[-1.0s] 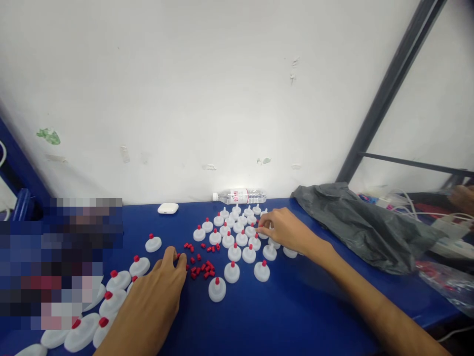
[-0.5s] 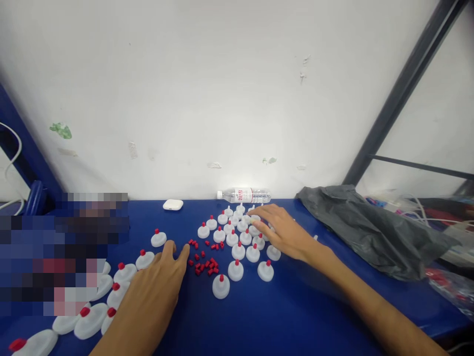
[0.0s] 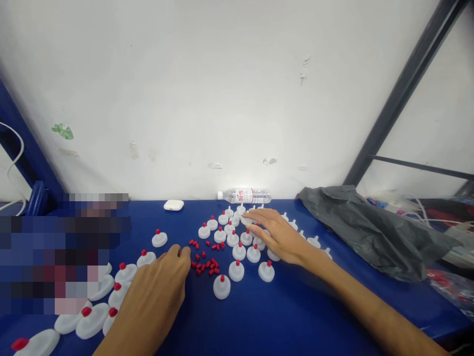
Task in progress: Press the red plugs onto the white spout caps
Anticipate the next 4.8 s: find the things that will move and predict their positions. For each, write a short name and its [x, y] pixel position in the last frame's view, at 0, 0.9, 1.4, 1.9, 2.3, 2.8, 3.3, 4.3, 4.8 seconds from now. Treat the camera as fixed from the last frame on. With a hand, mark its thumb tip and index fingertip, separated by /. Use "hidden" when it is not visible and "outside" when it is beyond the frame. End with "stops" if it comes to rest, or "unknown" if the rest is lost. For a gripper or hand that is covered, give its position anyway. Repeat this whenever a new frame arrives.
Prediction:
white spout cap: [247, 221] [232, 263] [232, 272] [229, 259] [246, 216] [241, 228] stops
white spout cap: hidden hidden hidden hidden hidden hidden [250, 219] [228, 262] [228, 259]
small red plug: hidden [220, 260] [220, 269] [215, 260] [245, 208] [240, 222] stops
left hand: [167, 267]/[184, 265] [195, 260]/[216, 265] [197, 271]/[212, 287] [202, 267]/[208, 274] [190, 272]/[198, 265] [185, 272]/[197, 276] [188, 266]/[192, 273] [197, 259]/[219, 264] [204, 260]/[218, 259]
right hand: [249, 229]/[241, 220] [234, 275]/[235, 278] [238, 279]/[241, 296] [239, 266]/[220, 276] [252, 223]/[239, 214] [248, 229]/[237, 226] [251, 220]/[247, 228] [228, 275]/[223, 277] [231, 274]/[227, 270]

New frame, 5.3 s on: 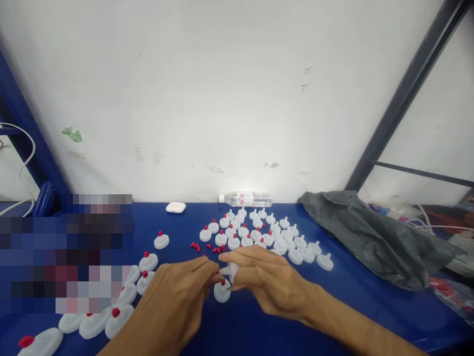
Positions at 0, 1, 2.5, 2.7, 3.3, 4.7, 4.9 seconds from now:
white spout cap: [231, 271] [254, 219] hidden hidden hidden hidden hidden
white spout cap: hidden hidden [209, 237] [208, 242] [202, 252] hidden hidden
white spout cap: hidden hidden hidden hidden hidden [241, 201] [228, 208]
small red plug: [218, 272] [251, 210] hidden hidden hidden hidden hidden
small red plug: hidden hidden [192, 240] [190, 241] [191, 251] hidden hidden
left hand: [204, 274]/[214, 292] [177, 277]/[195, 272] [186, 243]/[194, 240] [182, 245]/[191, 241] [168, 257]/[189, 266] [181, 241]/[188, 240] unknown
right hand: [245, 274]/[230, 284] [260, 226]/[247, 216] [205, 250]/[196, 233] [201, 255]/[191, 238] [203, 253]/[189, 269] [237, 205]/[237, 201] [225, 214]/[218, 208]

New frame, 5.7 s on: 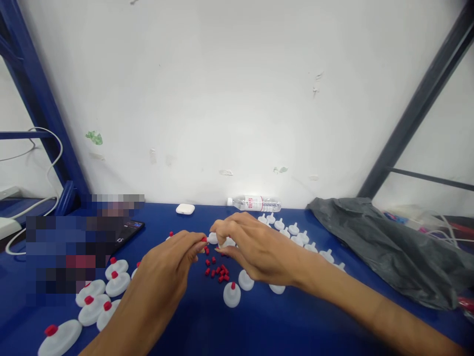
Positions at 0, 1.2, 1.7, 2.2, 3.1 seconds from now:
white spout cap: [219, 239] [249, 206] [253, 216] hidden hidden
white spout cap: hidden hidden hidden [248, 212] [225, 236]
small red plug: [204, 239] [244, 202] [251, 210] hidden hidden
left hand: [199, 241]/[207, 252] [197, 264]/[207, 268] [195, 273]/[205, 280] [198, 269]/[203, 277] [199, 246]/[209, 240]
right hand: [224, 247]/[216, 251] [249, 208]/[243, 209] [249, 219]/[248, 213] [246, 209]/[241, 212] [223, 248]/[211, 229]

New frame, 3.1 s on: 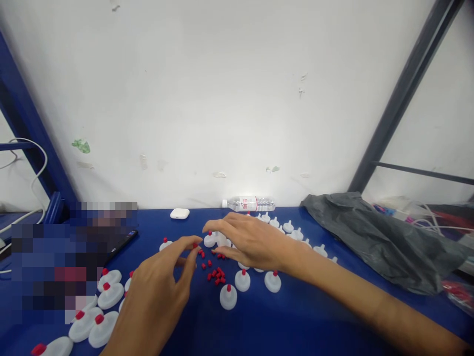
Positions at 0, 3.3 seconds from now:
right hand: [216, 252]/[204, 233] [218, 246]/[224, 239]

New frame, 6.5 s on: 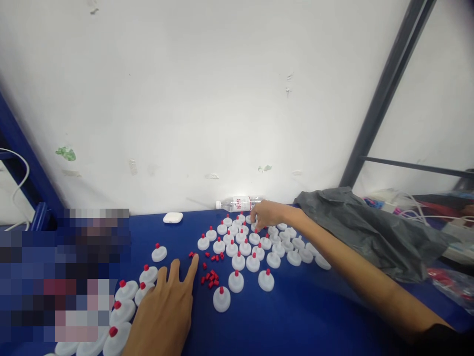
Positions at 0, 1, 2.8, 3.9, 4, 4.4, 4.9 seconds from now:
white spout cap: [256, 225] [229, 229] hidden [208, 268] [209, 268] [246, 197] [263, 218]
small red plug: hidden hidden [201, 256] [196, 269] [196, 269] [242, 192] [262, 210]
left hand: [172, 288]/[195, 256] [184, 276]/[190, 283] [197, 258]/[200, 252] [197, 273]/[195, 310] [197, 272]/[194, 310] [197, 270]/[207, 273] [190, 280]/[199, 279]
right hand: [250, 226]/[251, 221] [228, 239]/[223, 227] unknown

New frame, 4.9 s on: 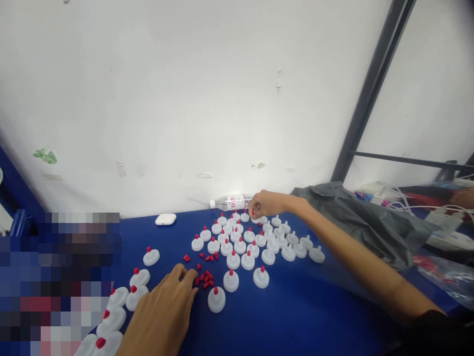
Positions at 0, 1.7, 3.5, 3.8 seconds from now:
white spout cap: hidden [244, 200] [207, 265] [217, 244]
small red plug: hidden hidden [193, 271] [207, 248]
left hand: [184, 283]/[194, 281] [180, 272]/[195, 261] [191, 276]/[202, 279] [201, 268]/[207, 256]
right hand: [250, 220]/[251, 215] [243, 204]/[242, 198] [204, 285]/[185, 271] [222, 248]/[206, 248]

